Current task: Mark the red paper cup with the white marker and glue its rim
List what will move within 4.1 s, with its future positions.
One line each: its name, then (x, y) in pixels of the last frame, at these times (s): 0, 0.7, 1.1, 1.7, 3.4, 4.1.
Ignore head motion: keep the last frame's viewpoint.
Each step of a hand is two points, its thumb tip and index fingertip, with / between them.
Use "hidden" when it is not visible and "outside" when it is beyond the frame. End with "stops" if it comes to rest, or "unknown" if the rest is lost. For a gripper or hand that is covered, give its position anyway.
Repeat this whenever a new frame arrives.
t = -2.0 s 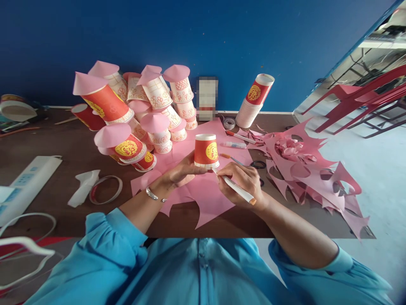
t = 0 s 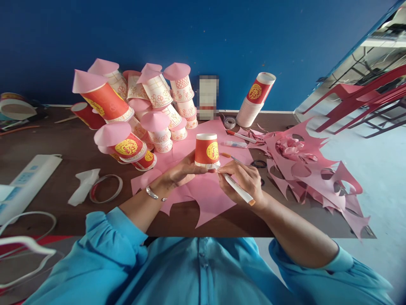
left hand: (211, 172)/(214, 157) (211, 171)/(214, 156) (211, 171)/(215, 158) (212, 171)/(216, 157) (206, 167)/(210, 149) (204, 163)/(209, 155)

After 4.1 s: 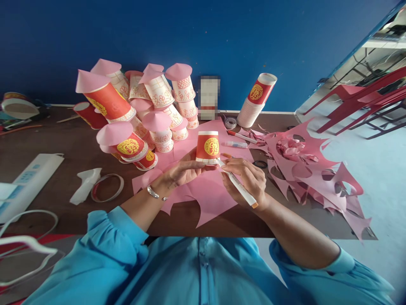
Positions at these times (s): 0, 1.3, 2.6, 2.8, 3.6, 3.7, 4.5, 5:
left hand: (205, 163)/(210, 155) (205, 161)/(213, 143) (200, 158)/(212, 143) (200, 157)/(213, 144) (210, 169)/(219, 149) (206, 163)/(216, 147) (207, 165)/(216, 152) (209, 168)/(216, 155)
right hand: (223, 171)/(218, 171) (218, 177)/(215, 175) (218, 178)/(217, 178) (221, 175)/(217, 173) (217, 178)/(214, 175) (220, 176)/(219, 173) (221, 178)/(219, 181) (224, 175)/(221, 181)

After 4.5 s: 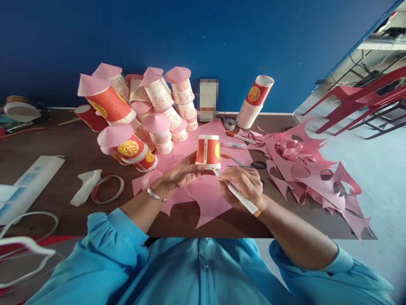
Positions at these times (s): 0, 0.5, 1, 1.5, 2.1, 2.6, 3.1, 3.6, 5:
left hand: (206, 166)/(215, 152) (208, 168)/(215, 156) (207, 169)/(215, 157) (210, 169)/(216, 156) (213, 168)/(218, 164) stops

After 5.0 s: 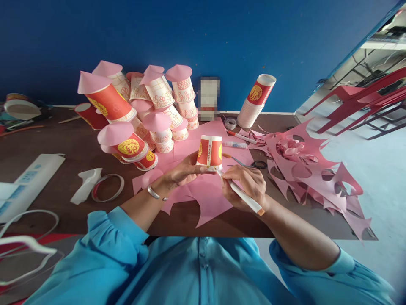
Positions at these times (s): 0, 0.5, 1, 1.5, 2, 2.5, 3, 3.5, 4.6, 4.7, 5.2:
white marker-like tool with orange end: (245, 196) (242, 192) (243, 189) (237, 182) (243, 192) stops
left hand: (214, 168)/(219, 163) (207, 162)/(213, 150) (206, 160)/(213, 143) (205, 162)/(215, 152) (204, 170)/(209, 158) (207, 173)/(211, 158) (210, 173)/(216, 159) (211, 172)/(215, 164) (213, 174)/(215, 162) (214, 173)/(216, 162) (215, 174)/(220, 161)
right hand: (225, 175)/(222, 182) (224, 173)/(221, 177) (222, 174)/(219, 169) (221, 171)/(217, 163) (222, 176)/(217, 175) (219, 176)/(218, 179) stops

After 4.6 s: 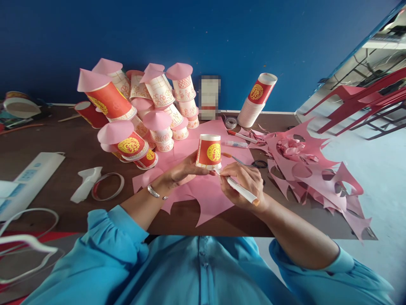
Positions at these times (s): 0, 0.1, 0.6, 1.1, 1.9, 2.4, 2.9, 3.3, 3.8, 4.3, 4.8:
left hand: (213, 173)/(216, 162) (214, 172)/(216, 161) (216, 173)/(220, 160) (217, 175)/(223, 155) (207, 174)/(211, 160) (209, 167)/(218, 149) (212, 171)/(218, 157) (212, 172)/(218, 156) (212, 172)/(216, 160) (211, 173)/(215, 165) (215, 172)/(220, 157)

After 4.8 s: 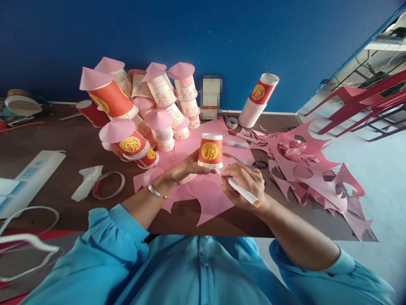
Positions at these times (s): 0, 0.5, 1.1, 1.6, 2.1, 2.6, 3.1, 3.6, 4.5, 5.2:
left hand: (216, 171)/(221, 157) (217, 174)/(221, 154) (215, 172)/(220, 156) (210, 166)/(220, 145) (213, 169)/(221, 153) (211, 170)/(212, 164) (213, 170)/(216, 161) (213, 170)/(220, 153) stops
right hand: (223, 174)/(221, 179) (222, 174)/(219, 180) (225, 173)/(223, 180) (224, 169)/(221, 167) (221, 173)/(219, 172) (221, 175)/(219, 179) stops

